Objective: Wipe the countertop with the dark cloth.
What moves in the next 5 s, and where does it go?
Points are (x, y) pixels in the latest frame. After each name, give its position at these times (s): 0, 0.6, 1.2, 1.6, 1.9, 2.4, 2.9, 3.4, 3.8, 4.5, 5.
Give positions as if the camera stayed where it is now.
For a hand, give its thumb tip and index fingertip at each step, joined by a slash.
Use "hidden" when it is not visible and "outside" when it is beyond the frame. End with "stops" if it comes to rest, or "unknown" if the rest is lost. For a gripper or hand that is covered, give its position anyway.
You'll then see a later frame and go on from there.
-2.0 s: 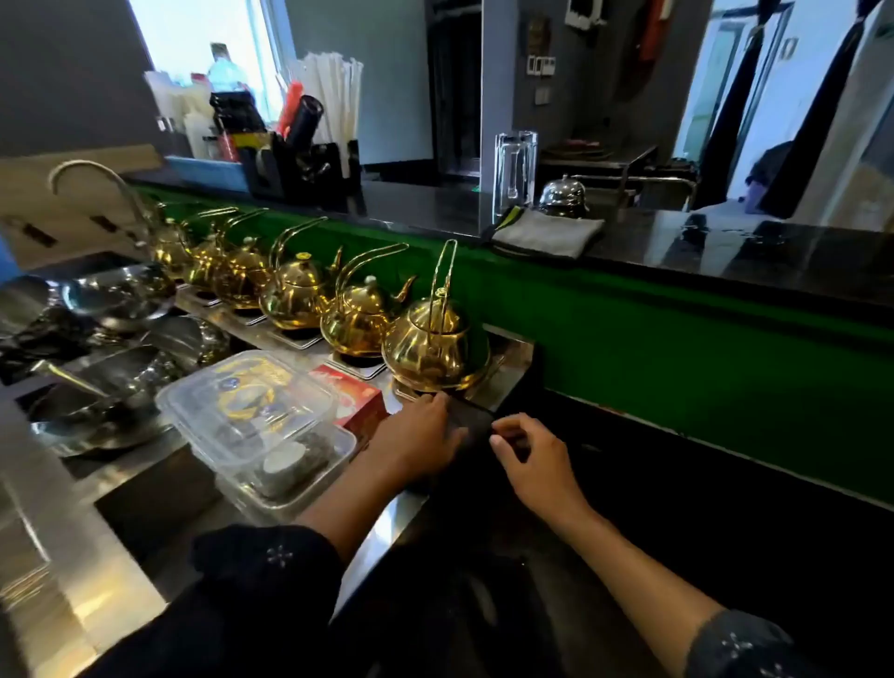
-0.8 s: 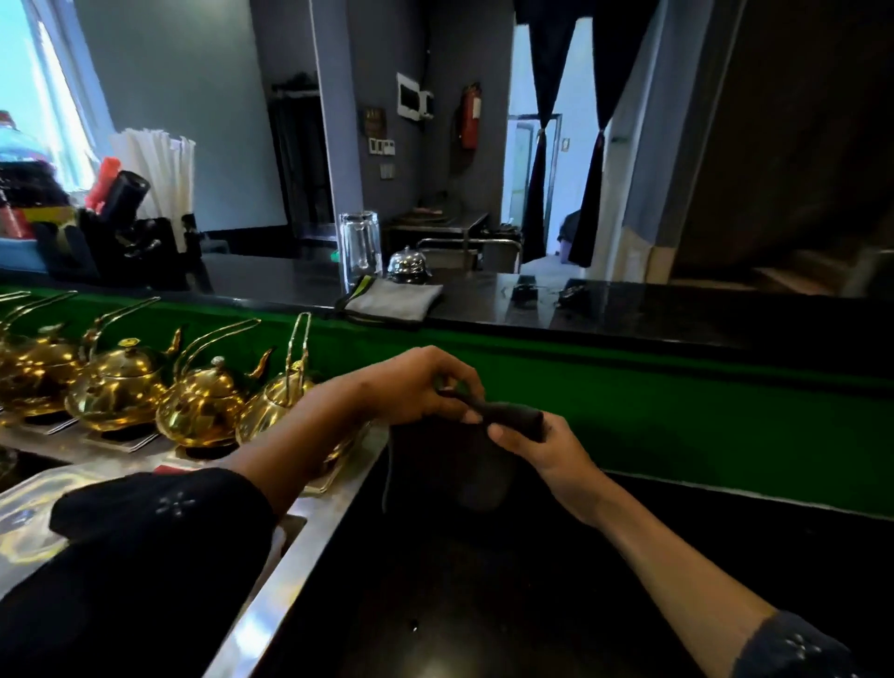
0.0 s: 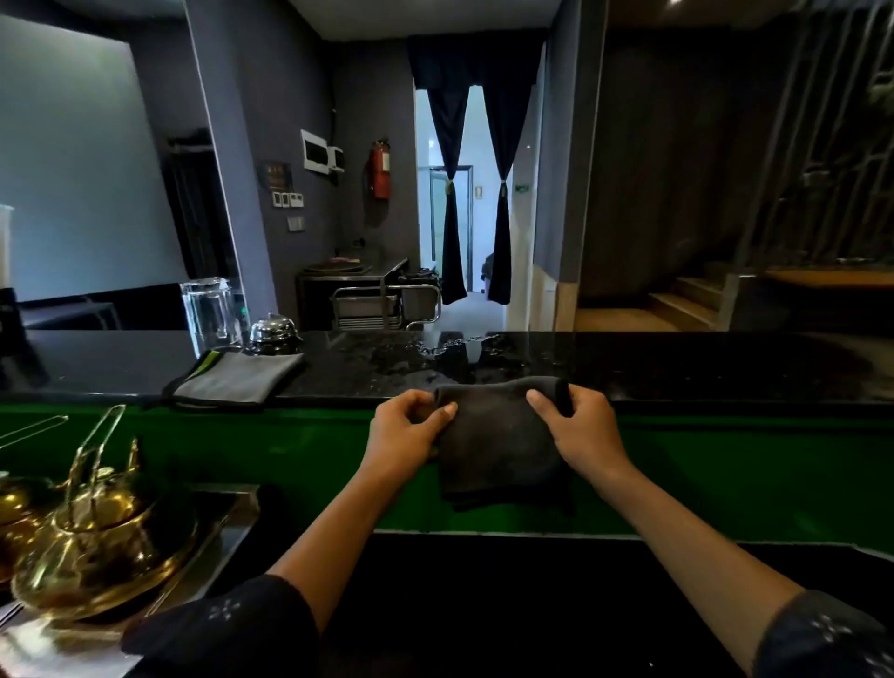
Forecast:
dark grey cloth: (503, 442) (471, 389) (444, 380) (539, 382) (541, 380) (580, 390) (634, 395) (635, 399) (636, 368) (629, 366) (587, 342)
left hand: (454, 407)/(450, 409) (433, 352)/(420, 348) (367, 366)/(353, 356) (366, 368)/(352, 358) (366, 367)/(352, 357) (364, 370)/(353, 361) (570, 367)/(551, 356) (600, 353)/(600, 355) (606, 328)/(589, 318) (585, 366)/(557, 350) (572, 364)/(556, 349)
right hand: (530, 391)/(530, 391) (484, 353)/(501, 350) (406, 372)/(420, 353) (505, 374)/(509, 358) (504, 368)/(513, 352) (547, 378)/(552, 362) (604, 409)/(597, 375) (664, 364)/(663, 363) (625, 335)/(626, 311) (602, 362)/(590, 349) (563, 339)/(561, 329)

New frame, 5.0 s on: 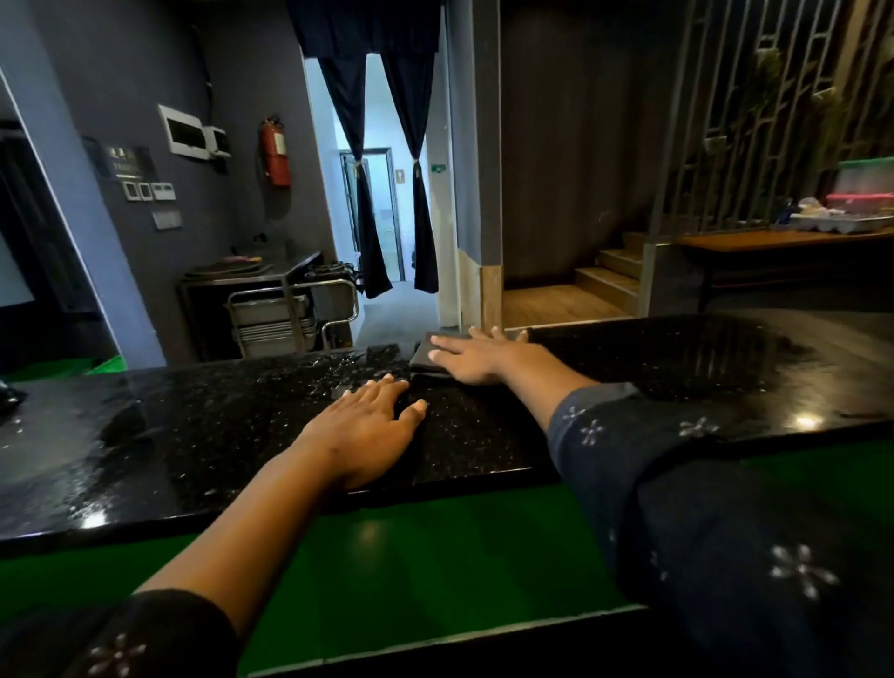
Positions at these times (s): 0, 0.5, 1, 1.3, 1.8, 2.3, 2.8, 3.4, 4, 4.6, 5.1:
dark grey cloth: (464, 354) (527, 380) (630, 390) (545, 434) (496, 427) (393, 415) (399, 372) (302, 377) (296, 384) (325, 380) (287, 407)
left hand: (424, 402)/(410, 374) (420, 400)/(407, 376) (420, 399)/(404, 374) (414, 402)/(403, 375) (414, 398)/(402, 370) (33, 438)/(16, 416) (38, 456)/(31, 431) (34, 454)/(32, 427) (36, 454)/(35, 427) (36, 455)/(32, 427) outside
right hand: (427, 354)/(432, 337) (481, 377)/(481, 357) (578, 380)/(583, 356) (492, 427)/(485, 393) (437, 425)/(442, 391) (329, 419)/(352, 386) (346, 369)/(371, 352) (246, 383)/(271, 363) (235, 388)/(272, 364) (259, 381)/(301, 359) (223, 409)/(259, 381)

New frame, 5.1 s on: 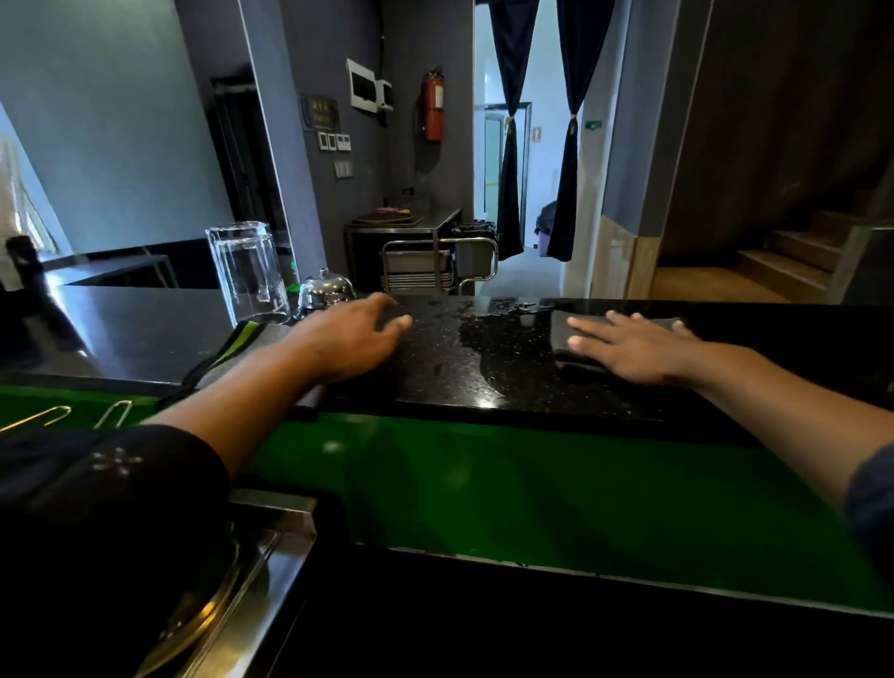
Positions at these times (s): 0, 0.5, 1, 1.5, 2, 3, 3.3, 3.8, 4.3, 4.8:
dark grey cloth: (616, 345) (556, 314) (557, 328) (456, 360) (441, 373) (439, 325) (507, 357) (394, 369) (404, 339) (411, 314)
left hand: (411, 320)/(395, 305) (364, 333)/(363, 318) (364, 332)/(364, 319) (359, 330)/(361, 321) (357, 329)/(358, 321) (357, 332)/(359, 320) (334, 333)/(338, 320) stops
right hand: (570, 337)/(570, 319) (513, 306)/(524, 295) (518, 326)/(520, 309) (417, 357)/(417, 333) (380, 367)/(398, 338) (384, 323)/(411, 305) (452, 352)/(466, 328) (334, 370)/(351, 339) (346, 337)/(373, 316) (364, 314)/(388, 298)

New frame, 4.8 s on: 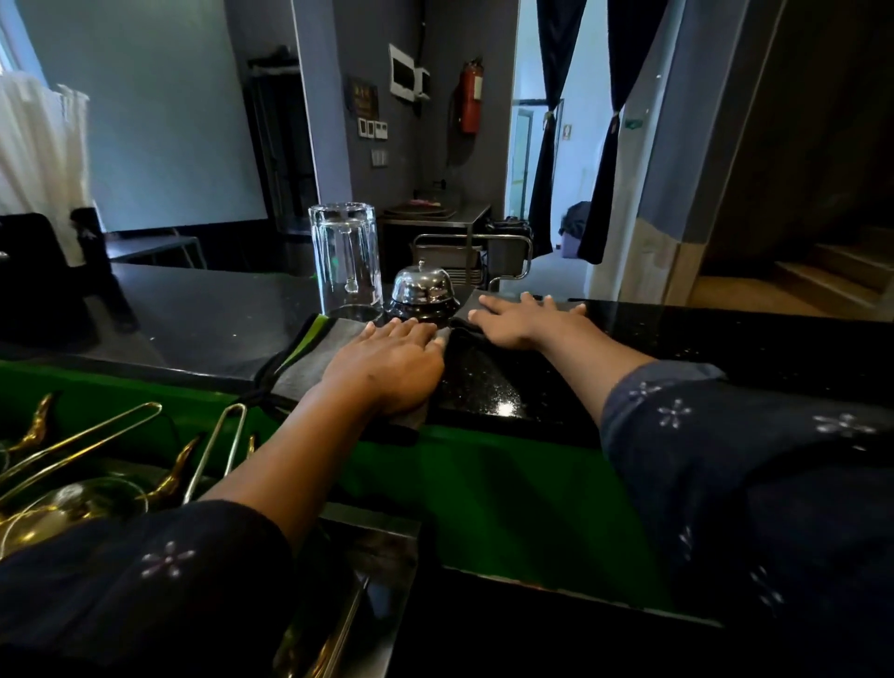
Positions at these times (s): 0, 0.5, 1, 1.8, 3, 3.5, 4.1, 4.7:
dark grey cloth: (517, 316) (556, 322) (767, 364) (660, 356) (582, 327) (724, 324) (797, 370) (821, 377)
left hand: (445, 334)/(438, 318) (446, 329)/(434, 321) (447, 332)/(437, 319) (450, 332)/(440, 319) (532, 345)/(511, 318) (537, 344)/(515, 318) (532, 343)/(510, 321) (691, 349)/(660, 315)
right hand: (469, 313)/(486, 296) (502, 315)/(519, 299) (702, 353)/(698, 335) (602, 342)/(613, 321) (540, 318)/(554, 299) (666, 305)/(686, 298) (731, 351)/(736, 332) (752, 363)/(760, 339)

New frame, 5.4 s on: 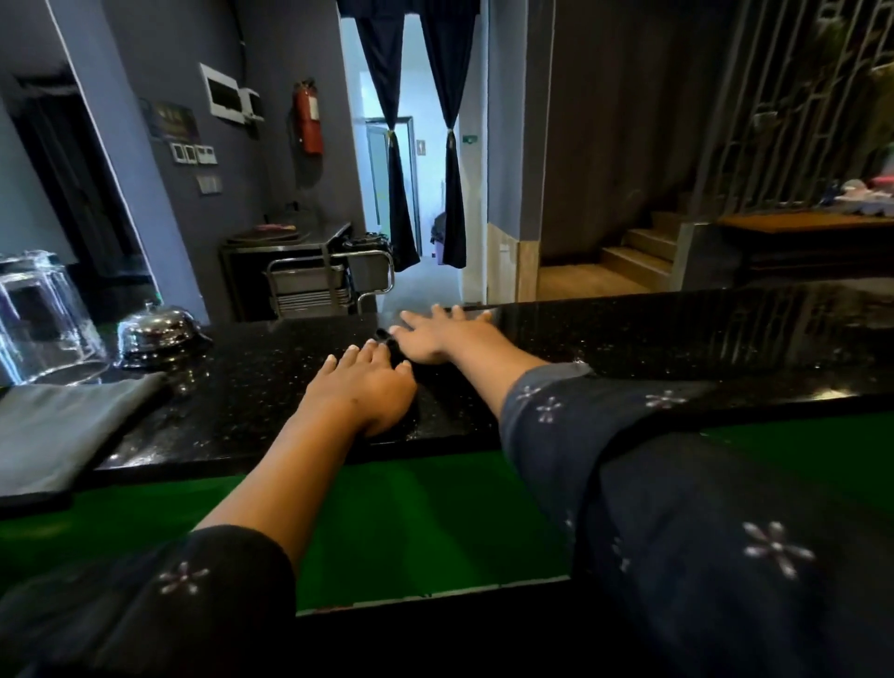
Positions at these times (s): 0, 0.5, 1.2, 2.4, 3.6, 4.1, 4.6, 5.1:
dark grey cloth: (436, 326) (542, 318) (613, 352) (628, 343) (722, 387) (795, 351) (870, 350) outside
left hand: (405, 360)/(385, 336) (404, 360)/(388, 336) (405, 358)/(388, 335) (513, 351)/(481, 329) (509, 350)/(481, 332) (510, 351)/(481, 334) (778, 321)/(701, 314) (815, 325)/(746, 308)
right hand: (394, 329)/(411, 308) (493, 309)/(512, 297) (552, 340)/(572, 321) (583, 339)/(580, 319) (668, 373)/(655, 344) (738, 337)/(736, 317) (829, 343)/(795, 320) (875, 326)/(843, 307)

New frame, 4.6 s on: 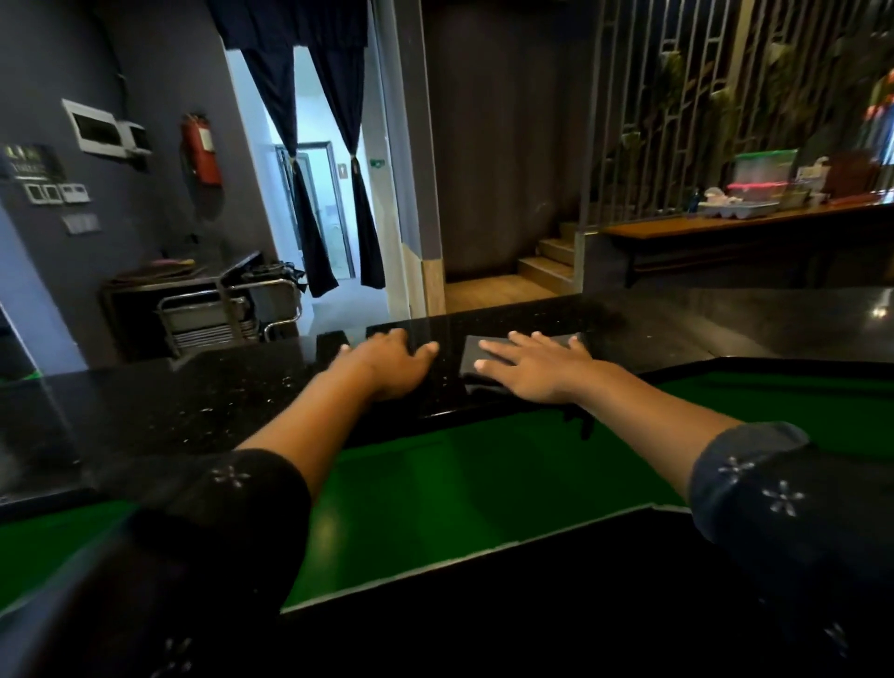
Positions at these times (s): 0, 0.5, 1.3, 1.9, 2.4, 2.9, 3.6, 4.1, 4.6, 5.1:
dark grey cloth: (521, 362) (571, 343) (594, 342) (527, 307) (580, 305) (612, 333) (516, 345) (493, 343) (424, 377) (317, 411)
left hand: (435, 345)/(403, 342) (498, 342)/(467, 329) (500, 344)/(469, 330) (504, 344)/(474, 326) (503, 343)/(471, 326) (503, 344)/(470, 328) (305, 392)/(282, 374) (286, 403)/(261, 376) (257, 391)/(258, 374) (232, 361)/(241, 369)
right hand: (475, 361)/(480, 340) (532, 341)/(534, 322) (553, 339)/(553, 323) (494, 304)/(502, 297) (541, 303)/(550, 293) (571, 329)/(573, 314) (469, 342)/(482, 324) (444, 343)/(457, 326) (381, 383)/(382, 357) (254, 417)/(270, 383)

